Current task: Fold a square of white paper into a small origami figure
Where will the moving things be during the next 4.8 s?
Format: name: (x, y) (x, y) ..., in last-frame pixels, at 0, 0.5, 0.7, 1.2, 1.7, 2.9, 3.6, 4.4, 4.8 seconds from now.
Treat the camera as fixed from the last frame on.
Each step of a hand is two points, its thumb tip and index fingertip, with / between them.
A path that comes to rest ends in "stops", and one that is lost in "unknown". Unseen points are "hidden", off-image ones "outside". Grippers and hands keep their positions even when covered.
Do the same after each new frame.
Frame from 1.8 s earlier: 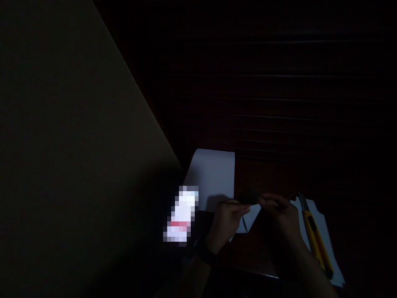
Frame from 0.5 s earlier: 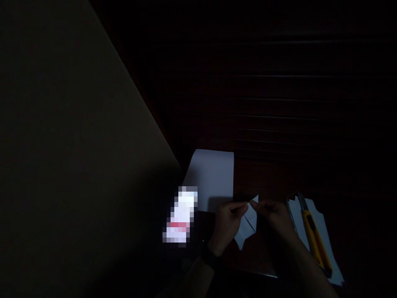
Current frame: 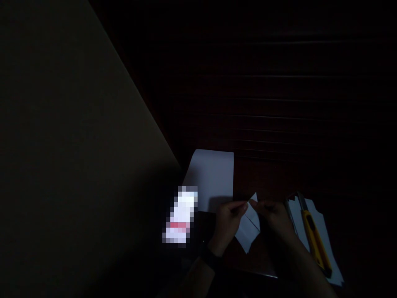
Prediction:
white origami paper: (249, 223) (247, 223) (246, 222) (242, 235) (238, 234) (241, 231) (231, 218) (266, 246) (276, 251)
left hand: (247, 206)/(249, 203) (245, 205)/(246, 207) (244, 204)/(244, 203) (240, 202)/(242, 208) (228, 196)/(231, 198) unknown
right hand: (254, 203)/(257, 215) (252, 205)/(252, 214) (251, 206)/(252, 216) (243, 220)/(249, 232) (244, 222)/(249, 233) (245, 212)/(240, 212) (249, 219)/(245, 226) (256, 227)/(263, 237) (265, 231)/(272, 241)

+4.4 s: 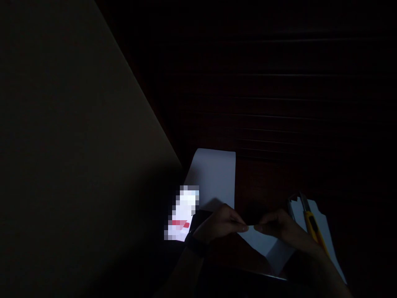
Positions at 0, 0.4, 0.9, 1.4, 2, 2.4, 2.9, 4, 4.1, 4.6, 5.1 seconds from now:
white origami paper: (268, 246) (278, 251) (276, 247) (261, 249) (258, 233) (247, 207) (248, 221) (243, 229) (243, 228) (247, 215) (245, 215)
left hand: (248, 229)/(249, 231) (246, 233)/(250, 236) (246, 218)/(252, 218) (245, 224)/(246, 228) (241, 207)/(246, 203) (244, 204)/(248, 205) (245, 212)/(248, 210) (243, 214)/(247, 217) (243, 216)/(246, 216) (245, 209)/(246, 198) (242, 201)/(243, 212)
right hand: (258, 227)/(264, 237) (267, 231)/(273, 240) (268, 226)/(273, 235) (273, 230)/(271, 233) (258, 224)/(250, 213) (256, 203)/(252, 196) (260, 212)/(253, 204) (264, 213)/(259, 214) (267, 211)/(263, 212) (263, 205)/(259, 190) (254, 206)/(250, 201)

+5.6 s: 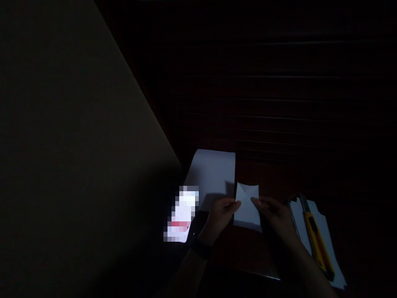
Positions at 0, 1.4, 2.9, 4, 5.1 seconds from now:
white origami paper: (247, 206) (238, 195) (241, 195) (240, 197) (247, 231)
left hand: (240, 201)/(242, 208) (240, 202)/(243, 198) (246, 205)/(245, 204) (237, 199)/(239, 195) (248, 217)/(247, 220)
right hand: (258, 202)/(254, 199) (260, 208)/(257, 207) (255, 209)/(257, 198) (259, 209)/(255, 208) (258, 210)/(257, 196)

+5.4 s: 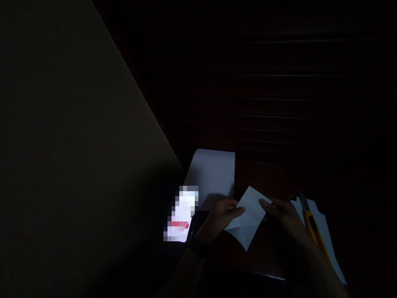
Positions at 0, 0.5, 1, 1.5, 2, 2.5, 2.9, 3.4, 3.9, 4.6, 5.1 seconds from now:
white origami paper: (247, 217) (245, 223) (243, 230) (244, 230) (246, 221) (250, 228) (256, 223) (260, 228) (249, 212) (245, 223) (241, 227)
left hand: (245, 208)/(246, 210) (242, 212)/(244, 211) (241, 214)/(245, 209) (246, 211)/(247, 212) (240, 202)/(243, 203) (240, 201)/(243, 205) (239, 202)/(239, 197) (243, 206)/(244, 204) (243, 205)/(246, 205) (242, 215)/(246, 214) (241, 217)/(246, 213)
right hand: (264, 203)/(260, 208) (264, 214)/(259, 217) (271, 218)/(262, 214) (260, 214)/(253, 201) (255, 212)/(248, 199) (255, 212)/(248, 209) (259, 210)/(253, 199) (257, 214)/(251, 207) (257, 204)/(249, 199) (262, 215)/(254, 207) (270, 220)/(260, 216)

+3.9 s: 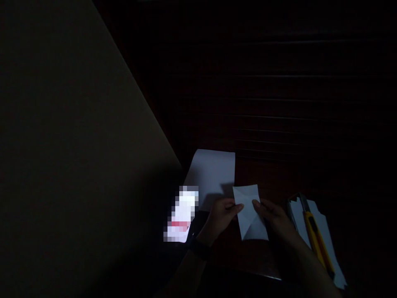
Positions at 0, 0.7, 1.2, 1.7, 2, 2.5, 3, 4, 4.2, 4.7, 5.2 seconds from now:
white origami paper: (249, 213) (245, 224) (241, 228) (246, 191) (239, 182) (235, 184) (256, 195) (251, 195) (251, 196) (251, 198) (250, 195)
left hand: (243, 206)/(246, 205) (242, 215)/(246, 215) (241, 217)/(246, 213) unknown
right hand: (257, 204)/(249, 199) (262, 215)/(254, 207) (270, 221)/(260, 216) (271, 202)/(262, 196) (257, 206)/(249, 196) (250, 209)/(255, 186) (253, 204)/(250, 204) (254, 205)/(254, 196) (256, 205)/(256, 197) (256, 204)/(257, 201) (257, 203)/(256, 202)

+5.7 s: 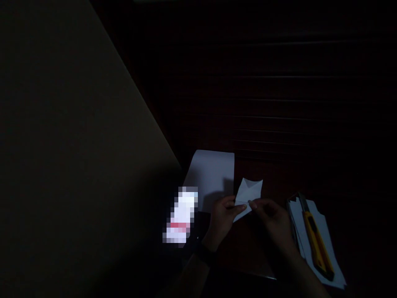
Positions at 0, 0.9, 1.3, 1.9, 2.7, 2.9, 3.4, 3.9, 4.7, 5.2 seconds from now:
white origami paper: (247, 195) (248, 198) (249, 199) (249, 201) (247, 209) (248, 210) (249, 212) (242, 195) (242, 196) (243, 198)
left hand: (246, 206)/(244, 200) (243, 203)/(245, 206) (243, 203)/(244, 205) (244, 207)/(245, 205) (243, 209)/(242, 213) (244, 209)/(243, 215) (242, 210)/(245, 212) (242, 202)/(248, 205) (241, 203)/(244, 209) (240, 204)/(241, 212)
right hand: (255, 205)/(253, 205) (256, 203)/(257, 204) (255, 204)/(257, 203) (255, 208)/(260, 199) (255, 212)/(258, 202) (256, 210)/(257, 203) (258, 206)/(260, 203) (250, 206)/(245, 211) (249, 210)/(246, 214) (249, 215)/(246, 223)

